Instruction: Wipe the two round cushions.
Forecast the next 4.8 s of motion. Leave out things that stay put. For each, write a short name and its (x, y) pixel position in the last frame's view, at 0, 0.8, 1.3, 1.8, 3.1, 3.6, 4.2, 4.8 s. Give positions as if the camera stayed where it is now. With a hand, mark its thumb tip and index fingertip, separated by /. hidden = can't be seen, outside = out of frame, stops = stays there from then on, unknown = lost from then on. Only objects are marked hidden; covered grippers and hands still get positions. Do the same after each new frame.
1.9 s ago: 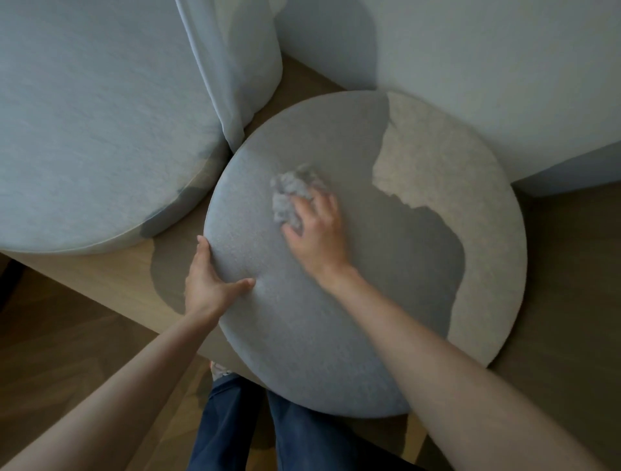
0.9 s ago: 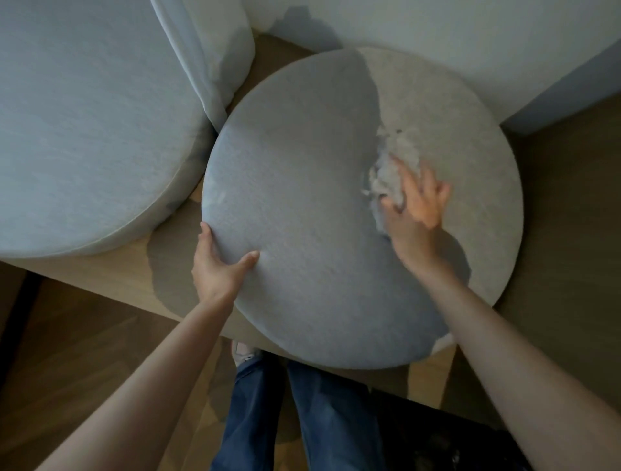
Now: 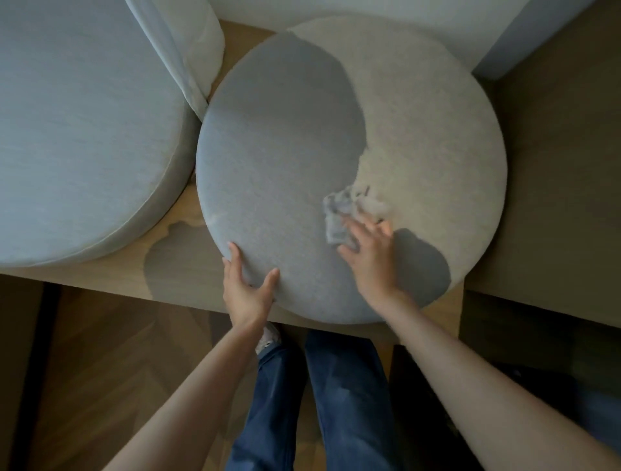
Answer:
grey cleaning cloth: (352, 213) (324, 296) (462, 313) (429, 317) (214, 279) (136, 273) (102, 289) (73, 60)
left hand: (275, 271)/(228, 242) (281, 286)/(237, 246) (336, 320)/(349, 287) (336, 321)/(347, 289) (79, 261)/(88, 226) (38, 249)/(44, 214) outside outside
right hand: (341, 248)/(344, 216) (313, 323)/(318, 288) (448, 318)/(463, 301) (414, 324)/(430, 298) (200, 285)/(220, 259) (120, 294)/(115, 259) (97, 272)/(117, 260) (59, 70)/(70, 31)

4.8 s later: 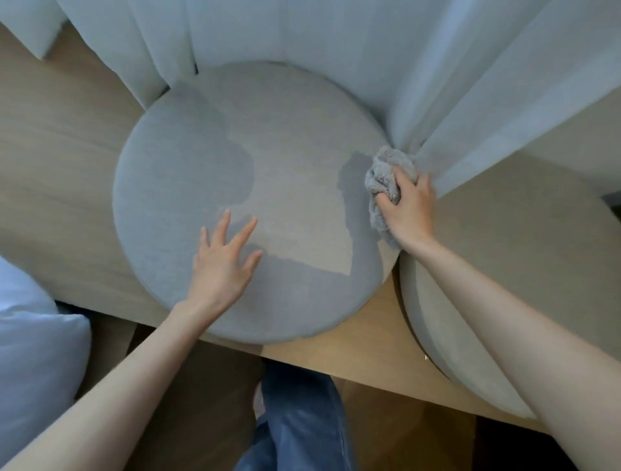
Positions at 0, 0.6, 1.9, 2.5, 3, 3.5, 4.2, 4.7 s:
grey cleaning cloth: (389, 185) (388, 171) (365, 132) (360, 237) (325, 89) (237, 81) (318, 86) (129, 151)
left hand: (258, 250)/(250, 215) (287, 226)/(272, 183) (286, 227)/(273, 181) (287, 229)/(274, 183) (220, 184)/(189, 149) (202, 191)/(140, 166) (205, 190)/(139, 164) (184, 219)/(120, 191)
right hand: (379, 191)/(389, 163) (378, 185)/(384, 171) (362, 149)/(358, 118) (360, 265)/(347, 239) (315, 90)/(321, 76) (224, 80)/(232, 75) (310, 91)/(313, 70) (128, 172)/(119, 157)

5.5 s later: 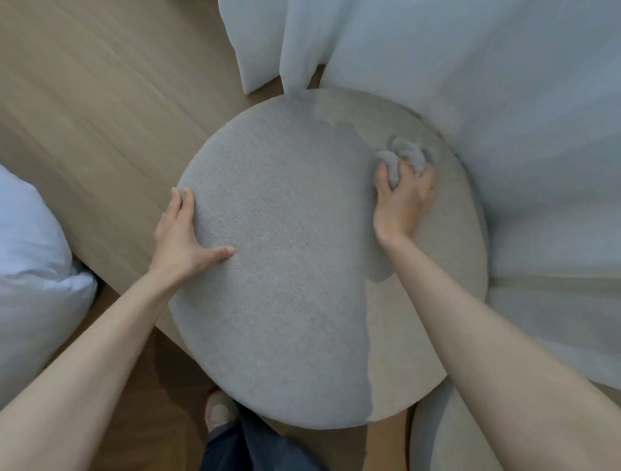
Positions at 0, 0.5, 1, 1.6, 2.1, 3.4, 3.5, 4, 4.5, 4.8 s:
grey cleaning cloth: (404, 160) (198, 165) (454, 198) (390, 172) (219, 183) (202, 205) (170, 261) (172, 213) (230, 281) (232, 312)
left hand: (235, 247)/(185, 183) (229, 253)/(173, 195) (233, 247)/(173, 200) (229, 249)/(171, 200) (213, 274)/(161, 215) (172, 320)/(157, 269) (166, 324)/(160, 269) (168, 333)/(161, 283) (172, 340)/(165, 294) (186, 344)/(171, 305)
right hand: (380, 167)/(389, 159) (191, 189)/(188, 177) (456, 224)/(464, 211) (373, 185)/(381, 178) (223, 209)/(225, 205) (192, 218)/(199, 186) (164, 283)/(166, 248) (167, 235)/(166, 200) (223, 304)/(228, 261) (229, 342)/(228, 313)

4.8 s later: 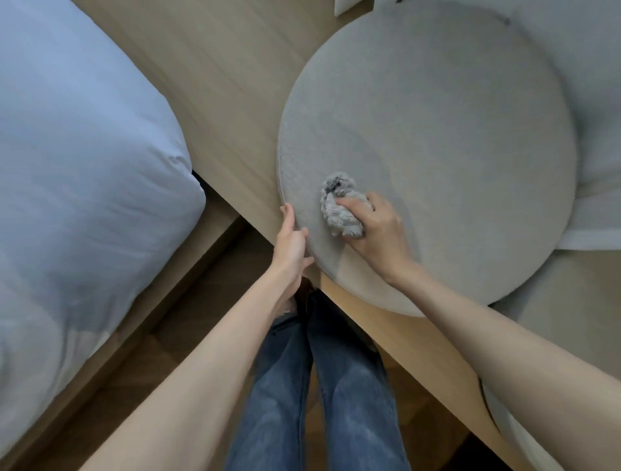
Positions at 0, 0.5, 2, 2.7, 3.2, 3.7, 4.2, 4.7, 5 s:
grey cleaning cloth: (343, 205) (427, 201) (366, 183) (373, 235) (534, 226) (461, 247) (420, 283) (494, 286) (363, 283)
left hand: (305, 230)/(286, 201) (328, 246)/(295, 216) (359, 260)/(335, 219) (356, 281)/(333, 231) (366, 283)/(336, 236) (350, 299)/(334, 240) (351, 300)/(334, 243) (346, 305)/(332, 246) (341, 305)/(332, 247)
right hand: (339, 232)/(339, 206) (420, 216)/(435, 188) (363, 203)/(359, 173) (373, 255)/(370, 229) (519, 242)/(534, 221) (458, 265)/(468, 241) (410, 299)/(423, 275) (475, 300)/(498, 280) (353, 300)/(364, 275)

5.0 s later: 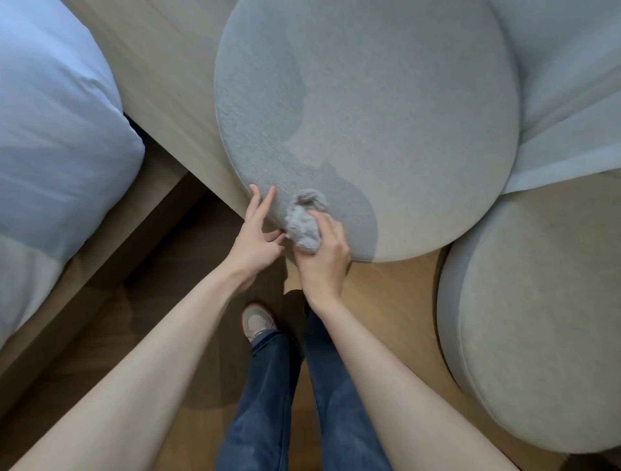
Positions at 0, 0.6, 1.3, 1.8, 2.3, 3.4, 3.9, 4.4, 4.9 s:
grey cleaning cloth: (306, 220) (233, 86) outside outside (193, 18) (291, 267) (390, 289) (414, 351) (426, 377)
left hand: (284, 246)/(273, 186) (139, 138)/(137, 89) outside outside outside (254, 218)/(269, 182) (368, 272)/(385, 246) (384, 287)/(403, 254) (395, 304)/(412, 270)
right hand: (295, 239)/(307, 213) (228, 114)/(231, 66) outside outside (183, 36)/(174, 9) (296, 286)/(276, 262) (382, 300)/(386, 270) (406, 371)/(416, 342) (423, 399)/(425, 364)

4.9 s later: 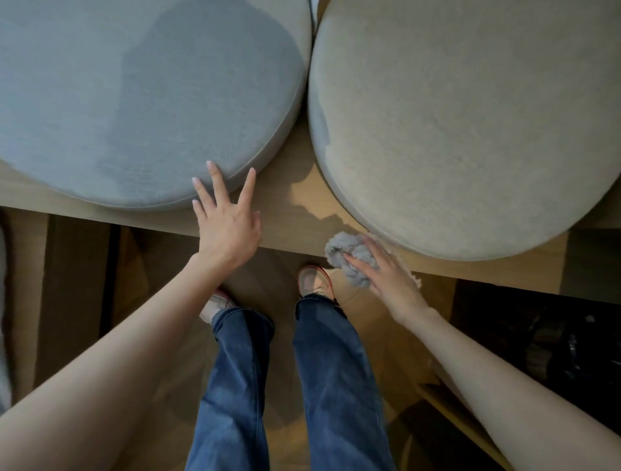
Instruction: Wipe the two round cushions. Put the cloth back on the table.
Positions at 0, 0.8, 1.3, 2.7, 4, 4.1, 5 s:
grey cleaning cloth: (357, 258) (615, 375) hidden hidden outside outside outside
left hand: (254, 207)/(247, 165) (599, 340)/(588, 204) unknown
right hand: (369, 280)/(346, 247) outside unknown

